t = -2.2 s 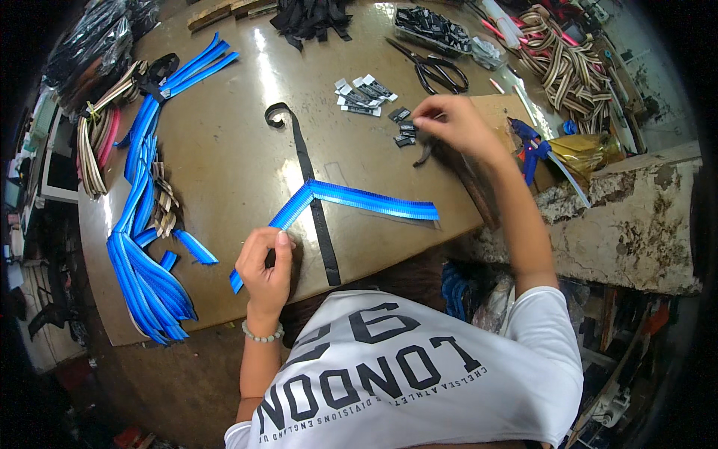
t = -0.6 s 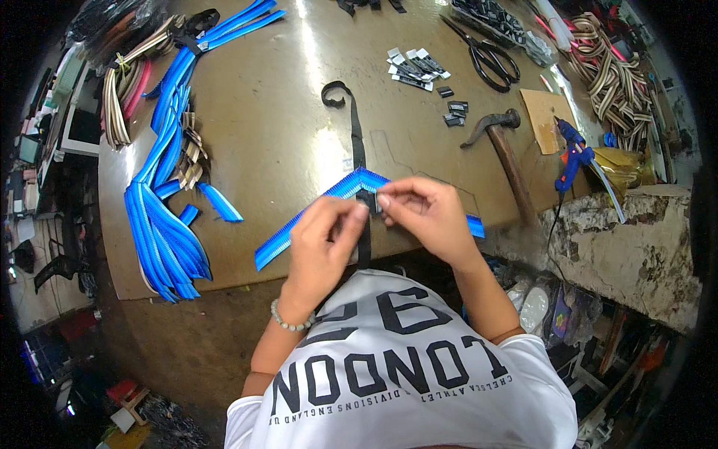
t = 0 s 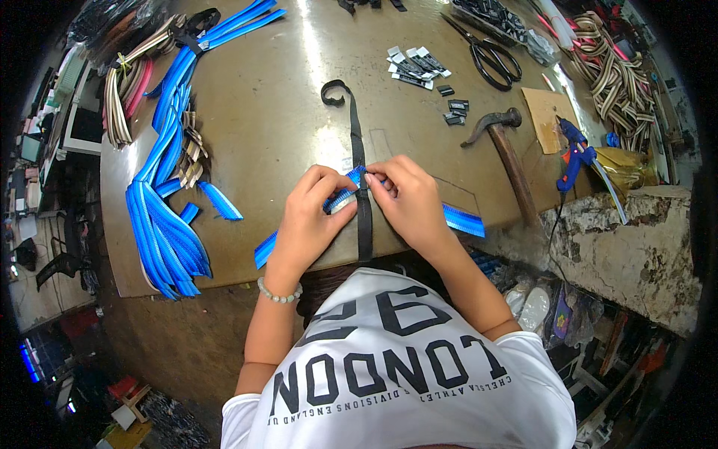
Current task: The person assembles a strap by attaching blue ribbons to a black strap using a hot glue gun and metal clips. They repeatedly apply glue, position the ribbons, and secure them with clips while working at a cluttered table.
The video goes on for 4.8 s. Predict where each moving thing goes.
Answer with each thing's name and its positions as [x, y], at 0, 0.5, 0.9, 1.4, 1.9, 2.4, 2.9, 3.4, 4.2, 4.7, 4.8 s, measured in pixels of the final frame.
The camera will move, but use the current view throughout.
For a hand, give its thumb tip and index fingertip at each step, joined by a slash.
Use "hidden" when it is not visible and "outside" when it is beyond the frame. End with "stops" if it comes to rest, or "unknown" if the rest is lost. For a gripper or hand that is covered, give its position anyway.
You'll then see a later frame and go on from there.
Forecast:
blue V-shaped strap: [357, 177] [359, 174] [354, 183] [353, 182] [357, 180] [363, 180] [344, 186] [367, 175] [360, 205] [349, 186] [348, 186]
black ribbon strip: [359, 157] [359, 170] [356, 155] [356, 154] [358, 152] [359, 154] [359, 154] [362, 154] [351, 167] [351, 193] [349, 182]
claw hammer: [505, 150] [505, 150] [505, 150] [505, 150] [505, 150] [508, 147] [373, 201] [520, 156] [520, 162] stops
left hand: [351, 204]/[349, 183] [349, 187]/[347, 167] [362, 188]/[347, 171] [359, 184]/[358, 163] [359, 186]/[359, 166] [352, 187]/[351, 168] [330, 194]/[328, 182] [353, 195]/[347, 183] [345, 208]/[335, 207] [338, 187]/[334, 181] [336, 187]/[334, 179]
right hand: [372, 180]/[372, 173] [373, 185]/[365, 172] [364, 153]/[359, 146] [397, 203]/[374, 182] [398, 206]/[379, 183] [514, 157]/[528, 154] [384, 221]/[410, 220] [525, 164]/[536, 161] [348, 185]/[336, 173] [366, 193]/[341, 163] [365, 198]/[349, 176]

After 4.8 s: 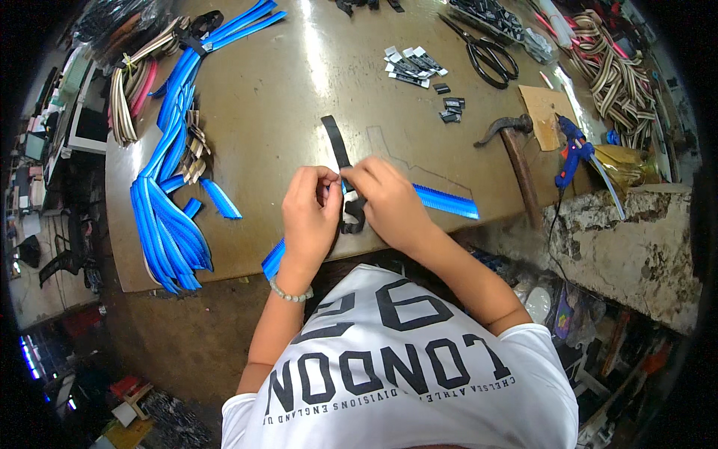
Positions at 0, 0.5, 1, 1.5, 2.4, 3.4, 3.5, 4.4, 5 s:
blue V-shaped strap: [347, 183] [356, 182] [352, 179] [354, 173] [353, 172] [355, 165] stops
black ribbon strip: [346, 177] [351, 186] [357, 188] stops
blue hot glue gun: [574, 147] [574, 147] [574, 147] [425, 153] [463, 162] [576, 153] stops
gray and white sticker label: hidden hidden hidden hidden hidden [453, 53] [441, 81] [361, 196] [392, 200]
left hand: [335, 183]/[332, 176] [337, 186]/[345, 171] [340, 176]/[342, 141] [339, 190]/[339, 181] [339, 187]/[339, 178] [332, 186]/[334, 175] [338, 185]/[337, 167] [335, 200]/[332, 192] [342, 263]/[347, 223]
right hand: [363, 194]/[347, 173] [366, 231]/[355, 210] [568, 180]/[574, 192] [436, 166]/[448, 137] [467, 184]/[473, 161] [462, 59]/[459, 59] [464, 87]/[454, 87] [384, 193]/[377, 185] [410, 215]/[416, 211]

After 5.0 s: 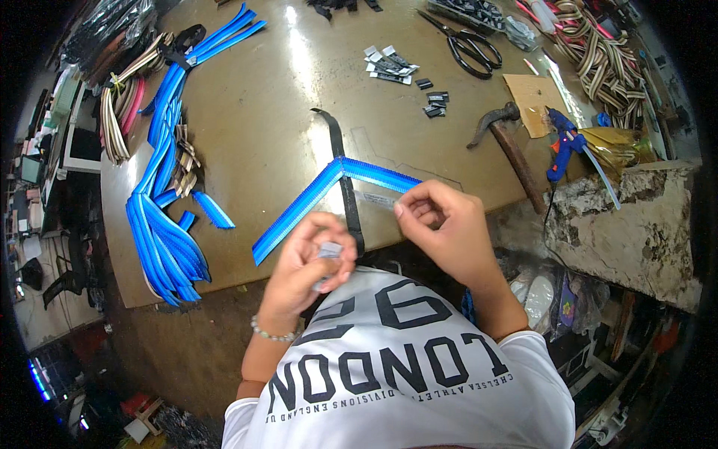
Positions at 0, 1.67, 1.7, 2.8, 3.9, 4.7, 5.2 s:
blue V-shaped strap: [341, 166] [340, 166] [340, 166] [346, 169] [341, 169] [352, 169] [156, 52]
black ribbon strip: [346, 185] [346, 185] [346, 185] [349, 159] [344, 153] [355, 151] [171, 55]
claw hammer: [507, 146] [507, 146] [507, 146] [507, 146] [486, 147] [520, 122] [510, 131]
gray and white sticker label: [379, 199] [339, 172] [339, 172] [336, 172] [332, 173] hidden hidden
left hand: [335, 265]/[337, 225] [334, 176]/[323, 178] [333, 175]/[322, 177] [337, 179]/[332, 172] [319, 173]/[316, 151] [350, 174]/[336, 166] [153, 54]/[146, 58]
right hand: [399, 213]/[404, 209] [345, 169]/[355, 167] [345, 170]/[356, 168] [364, 146]/[350, 143] [476, 158]/[476, 166] [511, 133]/[519, 134] [506, 140]/[523, 143]

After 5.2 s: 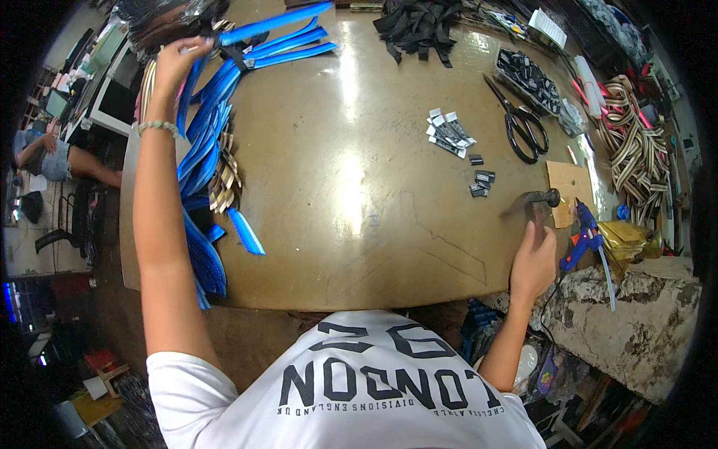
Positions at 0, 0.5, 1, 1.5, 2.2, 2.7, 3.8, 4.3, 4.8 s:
blue V-shaped strap: [215, 42] [220, 61] stops
claw hammer: [538, 219] [535, 219] [527, 230] stops
blue hot glue gun: [587, 231] [587, 231] [587, 231] [587, 231] [587, 231] [591, 220] [424, 204] [576, 226] [576, 226]
black ribbon strip: hidden hidden [363, 152] [362, 179] [368, 206] [367, 217] [364, 204] [360, 189] [357, 163]
left hand: [212, 43]/[203, 44] [407, 59]/[396, 53] [329, 222]/[326, 218] [370, 296]/[360, 294] [370, 291]/[369, 241] [371, 291]/[369, 240] [371, 293]/[370, 242] [378, 295]/[374, 244] [378, 291]/[364, 248]
right hand: [532, 225]/[547, 228] [529, 227]/[545, 227] [350, 216]/[330, 207] [361, 88]/[363, 85] [375, 123]/[364, 109] [580, 216]/[590, 221] [440, 213]/[435, 190] [525, 228]/[514, 235] [179, 181]/[177, 164]

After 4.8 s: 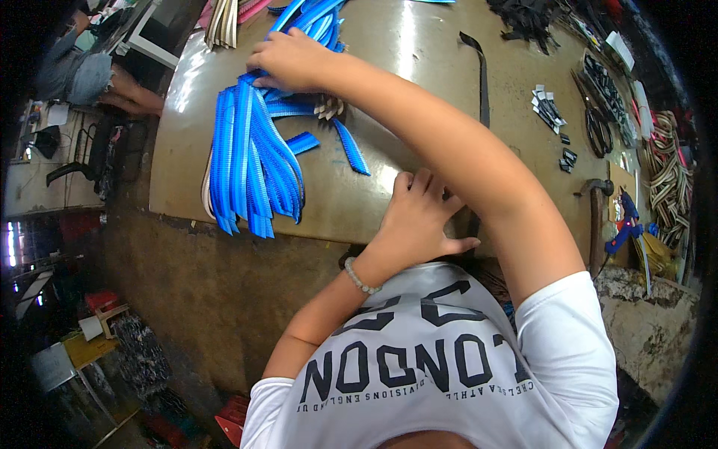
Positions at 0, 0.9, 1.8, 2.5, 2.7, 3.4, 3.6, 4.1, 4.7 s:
blue hot glue gun: [628, 222] [628, 222] [628, 222] [542, 152] [535, 150] [632, 188] [633, 225] stops
black ribbon strip: [484, 107] [483, 136] [486, 141] stops
blue V-shaped strap: [254, 79] [485, 159] [485, 158] [484, 158] [483, 158] [484, 163] [484, 168] [484, 169] [498, 173]
small black folded label: [564, 139] [564, 139] [564, 139] [564, 139] [564, 139] [564, 139] [564, 139] [560, 138] [499, 215]
left hand: [468, 241]/[465, 193] [463, 244]/[476, 189] [460, 176]/[469, 166] [459, 173]/[463, 158] [460, 174]/[464, 158] [458, 179]/[462, 162] [456, 187]/[463, 169] [458, 185]/[462, 170] [487, 220]/[480, 210]
right hand: [257, 86]/[257, 69] [493, 163]/[493, 156] [527, 201]/[527, 185] [531, 165]/[546, 141] [527, 161]/[542, 142] [630, 194]/[627, 195] [627, 228]/[624, 247] [563, 138]/[564, 131] [504, 223]/[506, 198]

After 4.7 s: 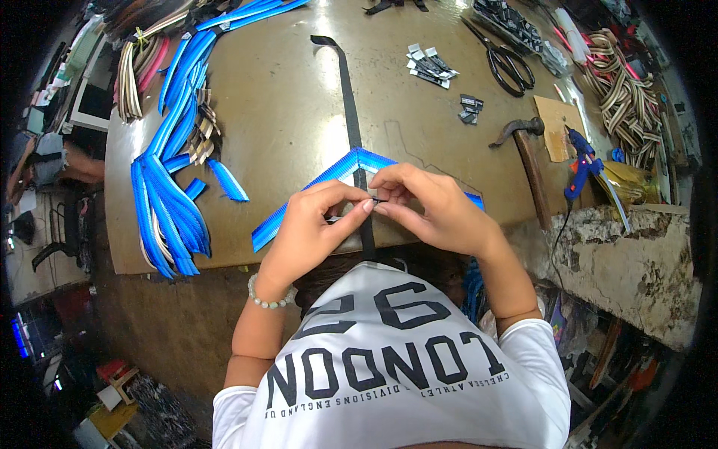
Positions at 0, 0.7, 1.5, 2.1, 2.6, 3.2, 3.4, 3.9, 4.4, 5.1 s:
claw hammer: [528, 158] [528, 158] [528, 158] [528, 158] [528, 158] [528, 158] [526, 152] [378, 145] [539, 143] [531, 172]
black ribbon strip: [353, 135] [353, 135] [354, 138] [357, 131] [351, 119] [351, 123] [350, 125] [350, 125] [350, 125] [361, 111]
blue V-shaped strap: [359, 158] [357, 158] [357, 156] [358, 161] [362, 158] [357, 161] [358, 162] [361, 161] [364, 165] [352, 172]
small black folded label: [372, 201] [355, 167] [348, 162] [348, 163] [348, 162] [348, 161] [348, 162] [348, 162] [353, 167] hidden
left hand: [370, 209]/[364, 200] [344, 172]/[333, 166] [350, 166]/[346, 156] [349, 168]/[345, 158] [363, 169]/[352, 148] [346, 173]/[344, 155] [333, 183]/[330, 168] [337, 182]/[334, 174] [356, 184]/[340, 176] [334, 183]/[327, 161]
right hand: [384, 207]/[376, 181] [393, 169]/[390, 161] [377, 184]/[363, 170] [368, 143]/[358, 137] [365, 119]/[381, 103] [389, 191]/[370, 160] [518, 152]/[541, 148] [382, 174]/[406, 174] [532, 154]/[547, 151] [358, 180]/[362, 191]

